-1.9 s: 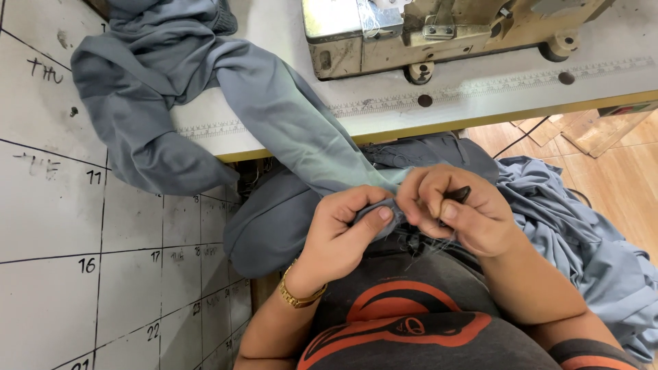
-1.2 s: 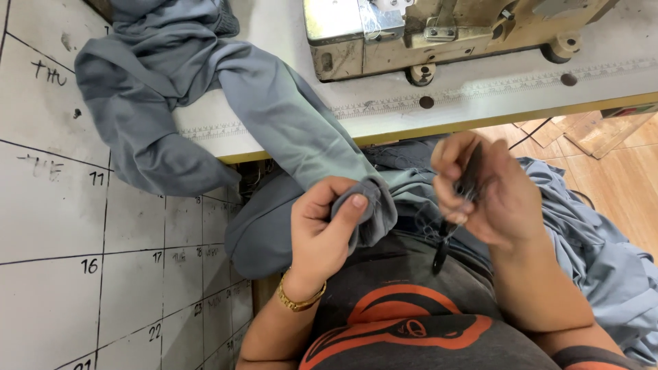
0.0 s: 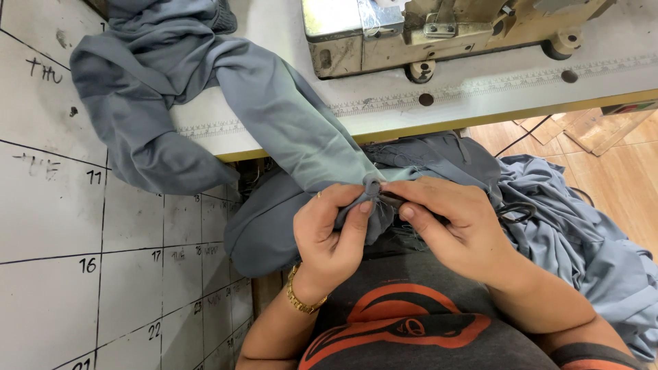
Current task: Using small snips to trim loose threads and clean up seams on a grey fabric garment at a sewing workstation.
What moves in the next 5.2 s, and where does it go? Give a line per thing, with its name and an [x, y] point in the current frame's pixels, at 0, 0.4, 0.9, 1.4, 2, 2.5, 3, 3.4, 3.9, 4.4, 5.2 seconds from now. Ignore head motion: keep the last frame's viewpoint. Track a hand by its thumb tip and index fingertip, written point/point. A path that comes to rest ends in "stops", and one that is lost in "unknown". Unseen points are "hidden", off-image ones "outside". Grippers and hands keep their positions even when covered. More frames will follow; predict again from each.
black scissors: [448, 211] [445, 214] [439, 195] [454, 198] [450, 188] [455, 204] [467, 177] [443, 198] [476, 208] stops
left hand: [363, 195]/[364, 192] [369, 198]/[365, 197] [394, 210]/[393, 210] [381, 202]/[379, 215] [382, 204]/[378, 223] [382, 203]/[375, 223] [367, 197]/[362, 216] [365, 190]/[369, 200] [371, 193]/[376, 196] [370, 193]/[378, 196] [384, 204]/[379, 207]
right hand: [405, 202]/[381, 185] [403, 199]/[383, 180] [436, 189]/[423, 171] [398, 206]/[387, 184] [413, 206]/[410, 215] [432, 229]/[435, 232] [466, 178]/[464, 177] [441, 192]/[404, 173] [409, 199]/[388, 175] [411, 201]/[387, 178] [409, 207]/[385, 181]

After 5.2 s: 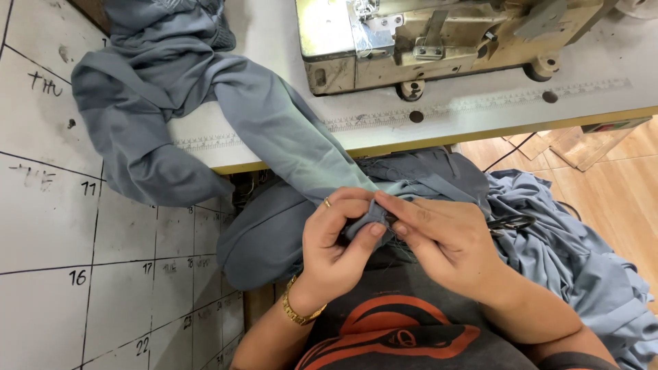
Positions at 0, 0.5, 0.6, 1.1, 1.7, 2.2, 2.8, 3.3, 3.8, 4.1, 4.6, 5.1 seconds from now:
black scissors: [463, 222] [466, 223] [466, 223] [474, 226] [470, 226] [475, 227] [453, 224] [443, 225] [439, 219] [443, 204] [473, 225] [481, 228]
left hand: [379, 218]/[374, 221] [379, 215]/[374, 219] [379, 215]/[375, 219] [379, 214]/[378, 218] [376, 216]/[381, 221] [378, 218]/[378, 224] [391, 224]/[385, 227] [382, 221]/[379, 230] [378, 220]/[376, 241] [372, 214]/[379, 220] stops
right hand: [403, 221]/[380, 196] [408, 223]/[384, 198] [409, 222]/[385, 197] [414, 223]/[384, 197] [409, 221]/[382, 199] [407, 222]/[382, 203] [403, 220]/[387, 199] [404, 217]/[389, 204] [412, 225]/[409, 233] [439, 206]/[403, 189] [416, 223]/[389, 201] [417, 226]/[389, 205]

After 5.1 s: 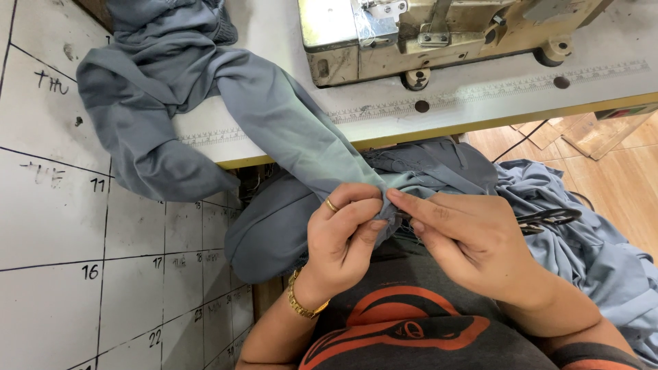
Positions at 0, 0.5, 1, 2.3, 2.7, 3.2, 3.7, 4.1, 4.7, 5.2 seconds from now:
grey trousers: [250, 95] [248, 95] [233, 97] [241, 100] [253, 97] [257, 97] [249, 99] [246, 96] [260, 92] [261, 92]
black scissors: [487, 219] [460, 215] [453, 211] [445, 223] [449, 210] [431, 209] [453, 197] [540, 159] [458, 184] [475, 209]
left hand: [378, 212]/[384, 213] [377, 217]/[382, 217] [393, 214]/[386, 227] [377, 206]/[373, 217] [373, 200]/[376, 218] [365, 191]/[373, 207] [306, 175]/[316, 185] [272, 165]/[280, 155] [363, 180]/[366, 190] [380, 234]/[379, 245]
right hand: [421, 219]/[392, 197] [418, 215]/[389, 193] [409, 220]/[404, 204] [421, 224]/[412, 217] [404, 213]/[396, 214] [416, 206]/[406, 217] [439, 182]/[428, 186] [531, 133]/[530, 122] [423, 182]/[406, 175] [449, 217]/[412, 190]

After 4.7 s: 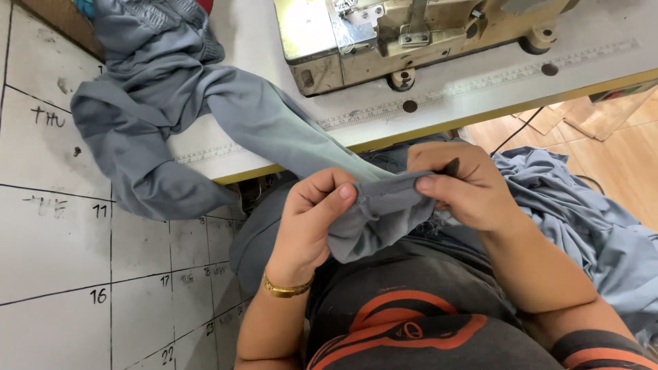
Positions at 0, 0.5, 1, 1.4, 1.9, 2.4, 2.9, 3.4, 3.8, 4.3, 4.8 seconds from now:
grey trousers: [243, 110] [240, 111] [249, 110] [242, 111] [240, 112] [243, 112] [240, 116] [225, 120] [232, 118] stops
black scissors: [445, 183] [456, 208] [458, 203] [459, 222] [444, 193] [455, 203] [561, 164] [525, 172] [434, 196] [433, 185] [437, 210]
left hand: [351, 186]/[355, 196] [369, 239]/[368, 250] [375, 264]/[379, 257] [377, 247]/[374, 247] [370, 225]/[382, 215] [342, 215]/[349, 207] [186, 188]/[201, 194] [291, 180]/[291, 174] [349, 197]/[351, 201] [361, 204]/[368, 212] [371, 207]/[361, 205]
right hand: [411, 183]/[394, 177] [432, 218]/[395, 194] [408, 226]/[400, 229] [451, 226]/[456, 237] [413, 196]/[403, 198] [406, 199]/[436, 225] [596, 124]/[605, 153] [495, 153]/[501, 131] [392, 201]/[381, 197] [400, 182]/[392, 156] [401, 200]/[371, 182]

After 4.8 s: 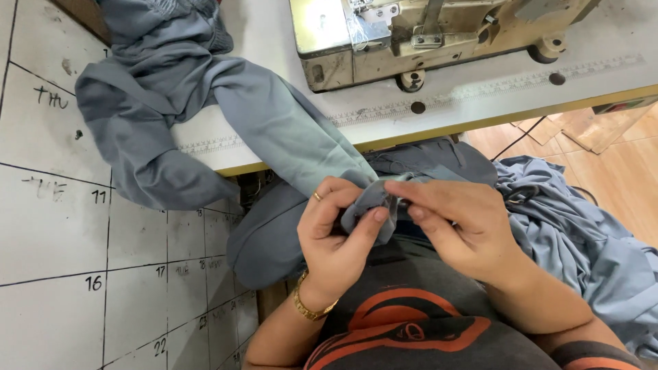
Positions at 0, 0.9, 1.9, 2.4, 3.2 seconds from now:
grey trousers: [250, 103] [254, 102] [250, 101] [247, 106] [231, 108]
black scissors: [452, 211] [463, 206] [415, 251] [423, 216] [441, 197]
left hand: [384, 205]/[373, 203] [379, 208]/[370, 221] [361, 202]/[359, 217] [368, 212]/[366, 229] [379, 209]/[377, 228]
right hand: [416, 200]/[386, 180] [401, 206]/[386, 191] [409, 215]/[395, 226] [390, 222]/[386, 203] [406, 213]/[397, 221]

